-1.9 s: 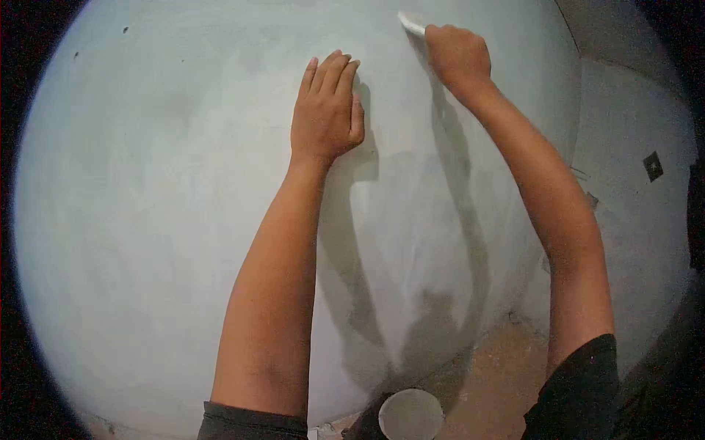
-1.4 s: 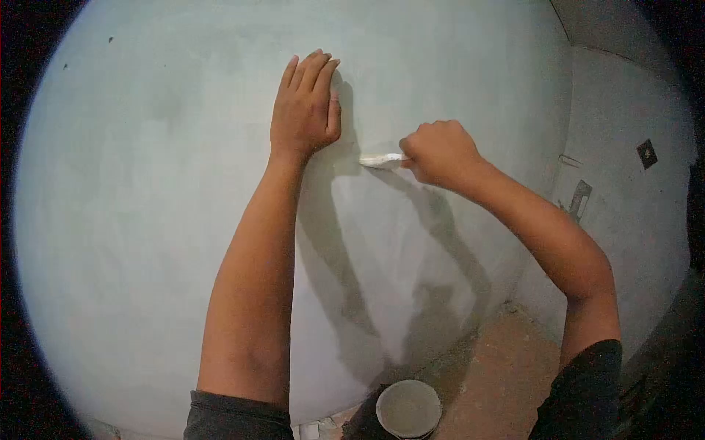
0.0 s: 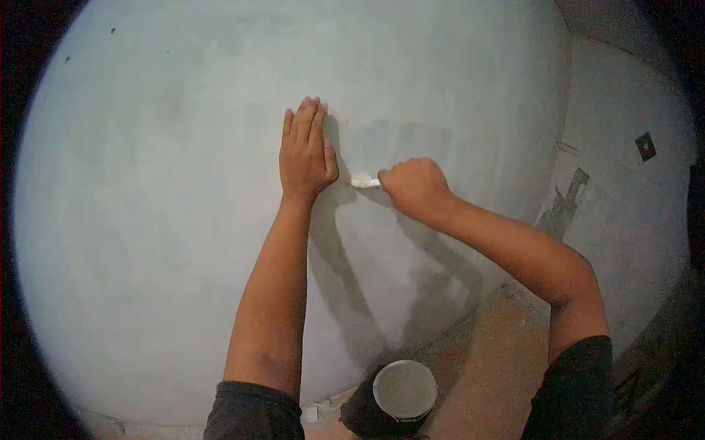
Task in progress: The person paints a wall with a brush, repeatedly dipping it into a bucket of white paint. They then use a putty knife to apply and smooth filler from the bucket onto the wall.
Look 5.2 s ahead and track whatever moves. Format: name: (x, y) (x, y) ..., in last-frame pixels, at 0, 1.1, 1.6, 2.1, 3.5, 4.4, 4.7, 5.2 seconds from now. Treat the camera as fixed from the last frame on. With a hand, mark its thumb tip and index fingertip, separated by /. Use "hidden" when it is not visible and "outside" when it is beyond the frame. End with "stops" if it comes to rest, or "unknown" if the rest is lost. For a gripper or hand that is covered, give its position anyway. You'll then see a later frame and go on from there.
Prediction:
paintbrush with yellow handle: (369, 181) (379, 178) (375, 156) (383, 168) (348, 265) (386, 207) (377, 221) (369, 276)
left hand: (325, 138)/(325, 105) (342, 178)/(342, 148) (339, 176)/(339, 146) unknown
right hand: (395, 186)/(397, 184) (401, 196)/(403, 196) (390, 149)/(401, 143) (401, 174)/(408, 173) (362, 272)/(358, 271) (398, 210)/(400, 207) (385, 231)/(384, 229) (378, 282)/(380, 281)

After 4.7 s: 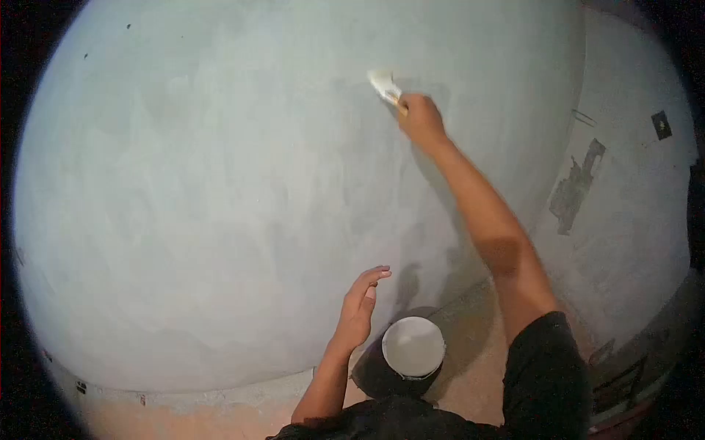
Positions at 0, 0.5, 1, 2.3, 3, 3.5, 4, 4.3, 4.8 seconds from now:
paintbrush with yellow handle: (390, 93) (381, 194) (396, 84) (397, 359) (420, 343) (414, 362) (411, 367) (422, 345) (463, 326)
open white paint bucket: (413, 348) (413, 348) (413, 348) (413, 348) (413, 348) (413, 348) (396, 332) (398, 333) (445, 330)
left hand: (373, 288)/(389, 274) (367, 298)/(387, 284) (365, 293)/(381, 279) (326, 319)/(339, 326) (341, 317)/(350, 330) (366, 329)/(371, 339) (382, 331)/(387, 341) (386, 333)/(388, 342) (391, 326)/(391, 331)
right hand: (404, 110)/(401, 108) (395, 204)/(398, 201) (416, 87)/(419, 84) (397, 360)/(397, 364) (397, 349)/(407, 355) (389, 367)/(390, 373) (390, 364)/(399, 368) (396, 345)/(401, 346) (443, 330)/(447, 331)

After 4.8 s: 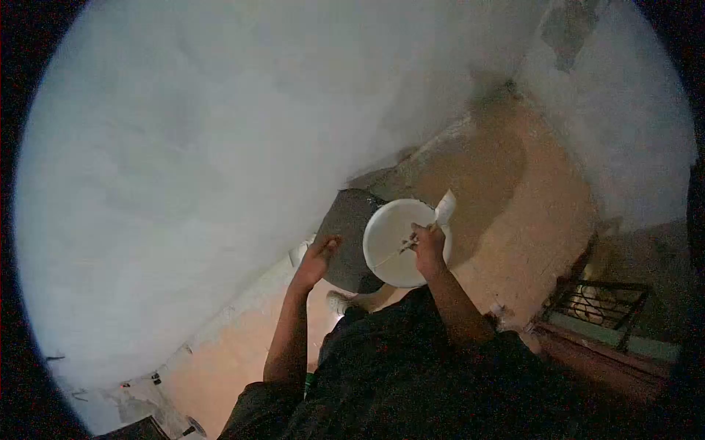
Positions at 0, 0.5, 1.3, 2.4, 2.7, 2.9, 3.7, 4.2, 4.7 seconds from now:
paintbrush with yellow handle: (443, 213) (482, 222) (496, 214) (497, 220) (486, 201) (483, 196) (574, 200) (522, 186) (521, 181)
open white paint bucket: (405, 243) (455, 230) (467, 230) (492, 244) (496, 225) (494, 225) (515, 281) (427, 240) (413, 226)
dark padded rolling stool: (351, 242) (364, 232) (382, 277) (451, 308) (478, 305) (520, 274) stops
left hand: (332, 240)/(340, 239) (389, 211)/(389, 204) (419, 270)/(418, 253) (489, 291)/(486, 277) (484, 304)/(486, 288) (507, 258)/(487, 233) (512, 260)/(509, 263) (419, 242)/(408, 230) (464, 232)/(435, 205)
right hand: (413, 224)/(420, 223) (464, 233)/(473, 236) (480, 235)/(489, 235) (495, 250)/(500, 245) (488, 232)/(494, 224) (488, 224)/(490, 221) (587, 228)/(576, 230) (529, 203)/(526, 212) (523, 194)/(522, 211)

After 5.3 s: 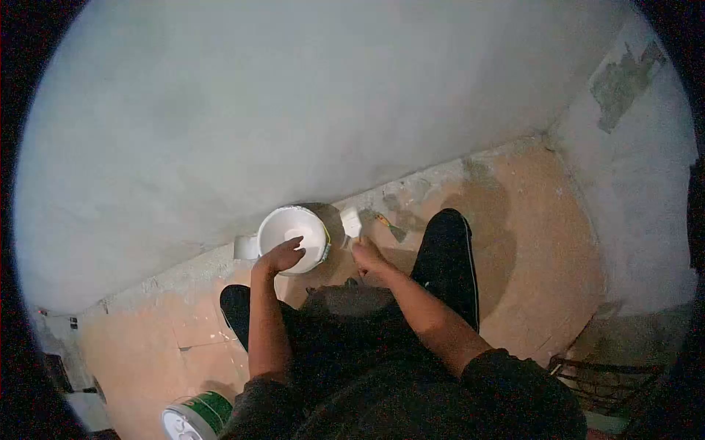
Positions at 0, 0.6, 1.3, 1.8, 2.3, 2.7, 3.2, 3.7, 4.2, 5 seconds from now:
paintbrush with yellow handle: (352, 229) (314, 234) (304, 234) (305, 240) (297, 235) (315, 244) (318, 249) (320, 255) (321, 253) (325, 208)
left hand: (303, 253)/(300, 238) (265, 251)/(258, 241) (279, 251)/(273, 243) (278, 254)/(273, 247) (278, 257)/(273, 248) (283, 258)/(278, 250) (297, 263)/(290, 255) (296, 263)/(291, 255) (295, 262)/(290, 253) (300, 270)/(297, 265)
right hand: (351, 240)/(352, 248) (328, 236)/(327, 230) (304, 236)/(306, 232) (302, 241)/(306, 240) (301, 235)/(304, 239) (326, 262)/(326, 249) (334, 265)/(335, 253) (332, 266)/(330, 259) (337, 269)/(336, 261) (344, 222)/(341, 212)

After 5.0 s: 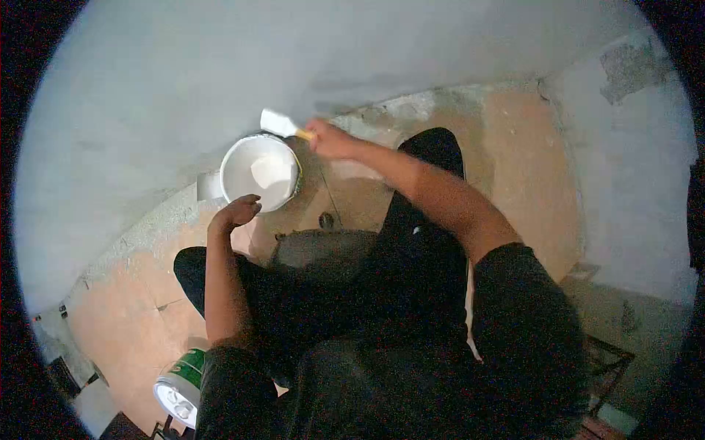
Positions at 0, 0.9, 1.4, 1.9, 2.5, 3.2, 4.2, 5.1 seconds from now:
paintbrush with yellow handle: (286, 128) (343, 79) (335, 84) (335, 75) (352, 78) (390, 66) (464, 4) (481, 23)
left hand: (259, 205)/(257, 199) (425, 230)/(422, 214) (391, 227)/(391, 207) (367, 194)/(375, 181) (365, 122)/(363, 118) (301, 154)/(304, 138) (393, 93)/(395, 75) (390, 115)/(398, 97)
right hand: (309, 144)/(306, 132) (352, 103)/(354, 93) (342, 106)/(344, 101) (337, 97)/(339, 94) (351, 105)/(350, 99) (389, 86)/(396, 82) (469, 18)/(473, 22) (477, 35)/(479, 36)

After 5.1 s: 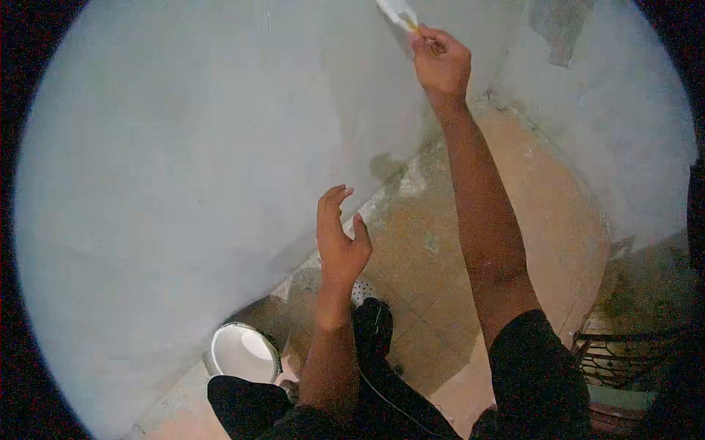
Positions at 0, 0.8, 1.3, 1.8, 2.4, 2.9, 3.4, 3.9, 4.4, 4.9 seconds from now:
paintbrush with yellow handle: (403, 16) (402, 53) (380, 152) outside (365, 124) (350, 70) (361, 141) (357, 97) (377, 128) (371, 100)
left hand: (355, 216)/(351, 188) (364, 199)/(366, 171) (378, 198)/(379, 169) (394, 198)/(392, 169) (365, 208)/(361, 177) (356, 205)/(351, 175) (349, 208)/(345, 180) (354, 209)/(352, 181) (357, 208)/(358, 181) unknown
right hand: (409, 35)/(412, 37) (421, 62)/(422, 58) (395, 161)/(395, 158) outside (381, 130)/(385, 132) (360, 94)/(360, 94) (374, 149)/(378, 148) (368, 115)/(368, 111) (388, 132)/(389, 124) (379, 118)/(382, 119)

